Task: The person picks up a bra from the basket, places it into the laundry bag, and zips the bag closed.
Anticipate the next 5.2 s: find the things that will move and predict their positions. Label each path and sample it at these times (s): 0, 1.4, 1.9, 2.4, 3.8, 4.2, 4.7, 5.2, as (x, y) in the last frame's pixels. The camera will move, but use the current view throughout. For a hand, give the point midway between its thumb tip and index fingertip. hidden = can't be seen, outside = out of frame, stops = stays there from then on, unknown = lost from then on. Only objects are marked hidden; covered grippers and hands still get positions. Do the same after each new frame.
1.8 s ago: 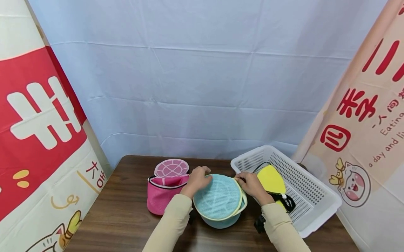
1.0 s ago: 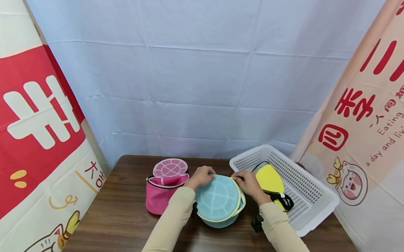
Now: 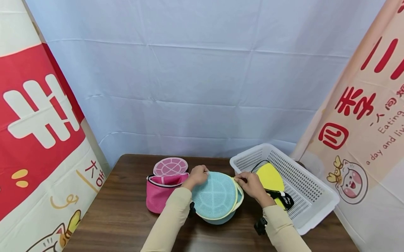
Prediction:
left hand: (213, 173) (206, 173) (204, 174) (205, 175) (217, 166) (213, 170) stops
right hand: (240, 179) (246, 186) (247, 191) (245, 188) stops

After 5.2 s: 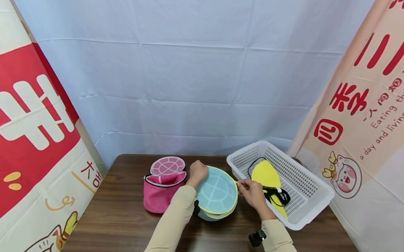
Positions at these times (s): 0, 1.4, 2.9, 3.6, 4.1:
left hand: (208, 169) (198, 167) (202, 168) (210, 159) (217, 162)

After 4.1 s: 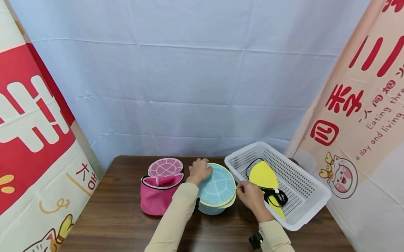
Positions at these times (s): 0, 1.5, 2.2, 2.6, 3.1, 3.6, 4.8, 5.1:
left hand: (215, 164) (213, 168) (203, 169) (198, 169) (196, 169) (199, 169) (217, 163) (217, 163)

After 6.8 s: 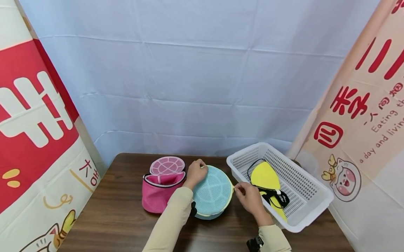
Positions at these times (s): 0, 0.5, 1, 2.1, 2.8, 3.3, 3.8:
left hand: (210, 167) (206, 167) (202, 168) (201, 170) (202, 171) (206, 170) (206, 171)

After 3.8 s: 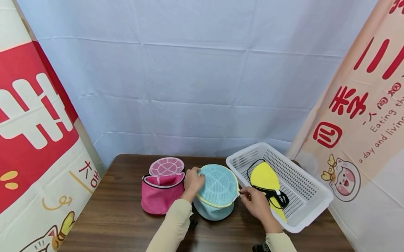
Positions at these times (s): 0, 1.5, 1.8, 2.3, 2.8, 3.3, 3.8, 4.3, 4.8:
left hand: (206, 171) (188, 173) (186, 175) (178, 176) (169, 175) (162, 175) (158, 174) (157, 182) (154, 182)
right hand: (245, 194) (261, 184) (264, 184) (268, 183) (273, 180) (277, 176) (279, 178) (277, 181) (278, 183)

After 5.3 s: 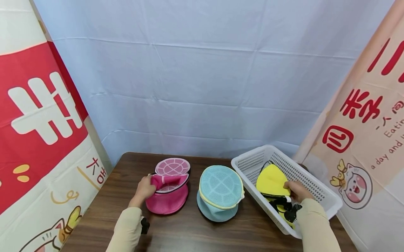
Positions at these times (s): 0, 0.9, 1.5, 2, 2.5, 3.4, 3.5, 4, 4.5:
yellow bra with black straps: (273, 191) (278, 197) (279, 198) (277, 198) (278, 196) (279, 191) (278, 191) stops

